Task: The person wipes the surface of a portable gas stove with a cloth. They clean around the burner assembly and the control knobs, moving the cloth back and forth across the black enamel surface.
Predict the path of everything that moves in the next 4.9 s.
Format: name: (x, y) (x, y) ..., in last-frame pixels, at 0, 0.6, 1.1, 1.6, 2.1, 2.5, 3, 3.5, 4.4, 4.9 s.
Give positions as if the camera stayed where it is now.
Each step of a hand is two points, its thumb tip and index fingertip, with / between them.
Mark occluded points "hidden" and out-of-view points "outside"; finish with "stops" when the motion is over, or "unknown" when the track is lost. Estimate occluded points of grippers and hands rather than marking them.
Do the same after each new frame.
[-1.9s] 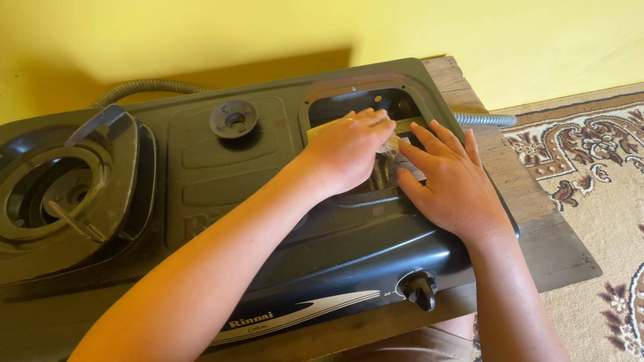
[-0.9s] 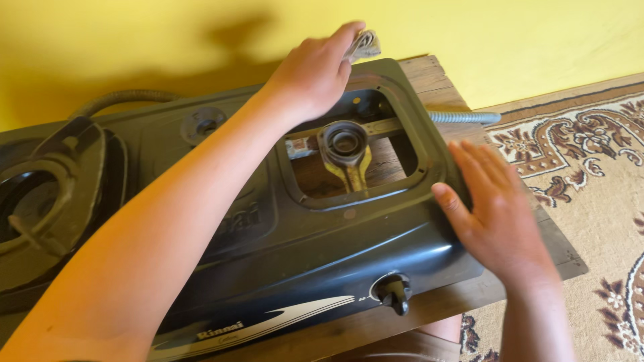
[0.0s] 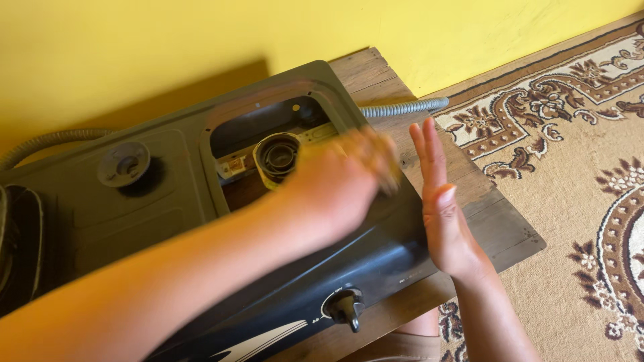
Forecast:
beige cleaning cloth: (367, 159) (315, 255) (347, 235) (187, 296) (162, 334) (213, 242) (208, 153) (208, 171) (190, 118) (150, 274)
left hand: (367, 173)/(383, 138) (310, 284)/(373, 259) (353, 266)/(395, 236) (226, 322)/(226, 264) outside/(201, 297) (254, 264)/(206, 206) (271, 175)/(224, 128) (276, 194)/(228, 141) (250, 132)/(195, 92) (201, 294)/(152, 241)
right hand: (450, 191)/(436, 121) (469, 212)/(433, 129) (415, 213)/(386, 137) (313, 182)/(310, 150) (284, 210)/(285, 165) (285, 206)/(288, 161) (284, 211)/(288, 164) (283, 211)/(289, 163) (281, 212)/(286, 165) (309, 210)/(308, 165)

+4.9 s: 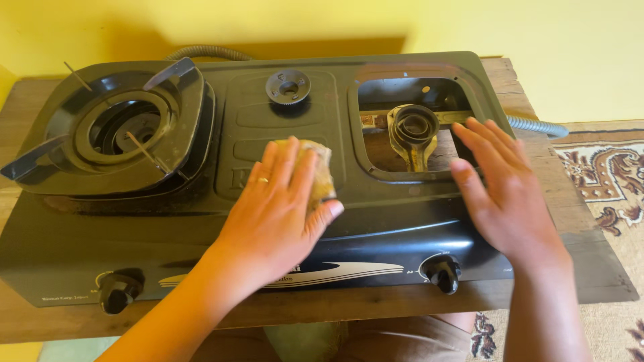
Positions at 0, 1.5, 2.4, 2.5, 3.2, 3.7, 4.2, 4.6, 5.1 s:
beige cleaning cloth: (305, 173) (486, 203) (387, 201) (357, 194) (369, 74) (466, 74) (429, 67) (497, 165) (510, 191)
left hand: (341, 202)/(311, 148) (470, 232)/(521, 222) (402, 252)/(413, 197) (380, 236)/(377, 180) (400, 88)/(362, 50) (435, 77)/(477, 53) (405, 70)/(448, 54) (454, 158)/(514, 168) (492, 199)/(536, 185)
right hand: (457, 163)/(462, 129) outside/(604, 154) (453, 178)/(470, 138) (454, 177)/(473, 137) (455, 163)/(485, 126) (449, 159)/(473, 123) (471, 150)/(503, 122) (592, 143)/(582, 116) (633, 159)/(591, 122)

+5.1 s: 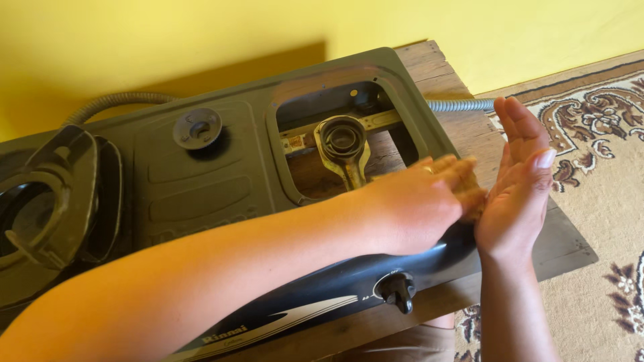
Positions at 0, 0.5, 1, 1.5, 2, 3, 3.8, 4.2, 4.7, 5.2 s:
beige cleaning cloth: (453, 191) (360, 245) (390, 234) (330, 273) (227, 248) (284, 269) (281, 221) (281, 227) (302, 134) (272, 121)
left hand: (437, 203)/(478, 179) (355, 275)/(405, 239) (401, 268)/(422, 201) (338, 302)/(345, 239) (186, 228)/(220, 196) (294, 319)/(312, 250) (320, 270)/(288, 196) (303, 268)/(289, 203) (292, 140)/(307, 131) (286, 141)/(290, 146)
right hand: (551, 156)/(510, 111) (548, 144)/(460, 110) (455, 186)/(428, 136) (360, 200)/(360, 158) (368, 207)/(369, 166) (357, 210)/(361, 165) (359, 215)/(360, 162) (356, 216)/(361, 163) (359, 181)/(365, 140) (358, 180)/(366, 139)

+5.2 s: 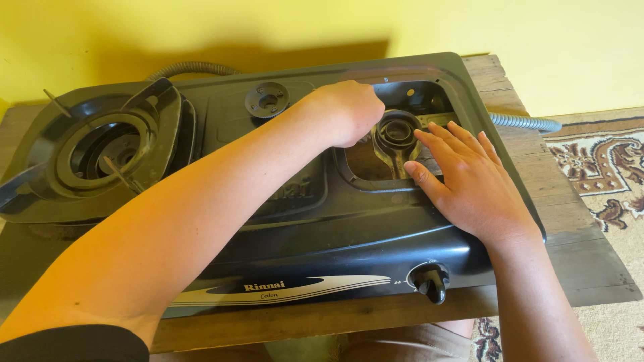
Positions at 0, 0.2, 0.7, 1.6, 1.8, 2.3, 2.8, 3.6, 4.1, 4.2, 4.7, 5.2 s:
beige cleaning cloth: (333, 105) (323, 98) (346, 111) (432, 121) (434, 118) (438, 111) (437, 114) (436, 119) (419, 113) (439, 109) (429, 119) (423, 115)
left hand: (343, 125)/(345, 130) (351, 127)/(353, 128) (355, 115)/(355, 112) (422, 106)/(420, 112) (415, 103)/(416, 104) (415, 97)/(418, 100) (421, 104)/(424, 104) (422, 105)/(421, 110) (415, 94)/(414, 98) (426, 99)/(423, 103) (422, 108)/(421, 115) (419, 96)/(417, 101)
right hand: (410, 166)/(421, 131) (411, 165)/(421, 132) (415, 159)/(425, 134) (412, 164)/(416, 154) stops

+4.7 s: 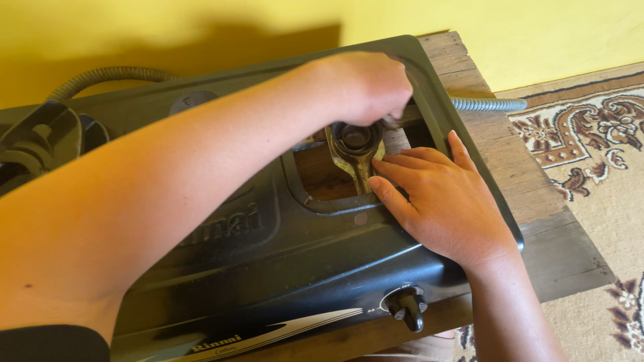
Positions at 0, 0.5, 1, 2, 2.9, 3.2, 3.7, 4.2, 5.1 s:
beige cleaning cloth: (390, 121) (384, 117) (374, 107) (312, 117) (334, 155) (342, 168) (367, 161) (394, 154) (321, 144)
left hand: (381, 109)/(381, 116) (376, 97)/(375, 101) (355, 107)/(379, 100) (316, 112)/(327, 77) (314, 147)/(310, 144) (312, 160)/(314, 164) (336, 175)/(329, 178) (364, 178)/(359, 176) (357, 173)/(350, 171)
right hand: (377, 181)/(379, 164) (376, 184)/(376, 168) (376, 187)/(376, 169) (376, 186)/(373, 168) (372, 185)/(373, 171) (379, 185)/(378, 174) (397, 181)/(383, 172) (412, 162)/(395, 149) (408, 178)/(392, 148)

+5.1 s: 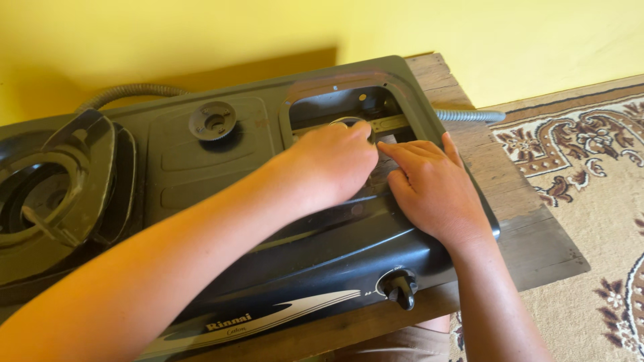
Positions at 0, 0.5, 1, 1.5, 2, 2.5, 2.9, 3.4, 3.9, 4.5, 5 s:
beige cleaning cloth: (324, 138) (273, 127) (288, 177) (294, 189) (282, 80) (302, 214) (263, 230) (392, 215) (357, 222) (419, 212) (367, 224)
left hand: (355, 168)/(349, 168) (264, 154)/(269, 91) (333, 230)/(295, 165) (344, 245)/(309, 178) (321, 81)/(275, 56) (342, 264)/(311, 187) (296, 274)/(264, 204) (431, 266)/(414, 199) (389, 279)/(377, 210) (442, 283)/(445, 204) (395, 285)/(382, 213)
right hand: (400, 170)/(385, 146) (387, 173)/(377, 142) (391, 174)/(383, 142) (388, 172)/(382, 142) (387, 176)/(383, 146) (387, 172)/(385, 142) (436, 169)/(431, 137) (454, 166)/(443, 137) (555, 165)/(519, 111) (582, 170)/(542, 108) (451, 181)/(455, 147)

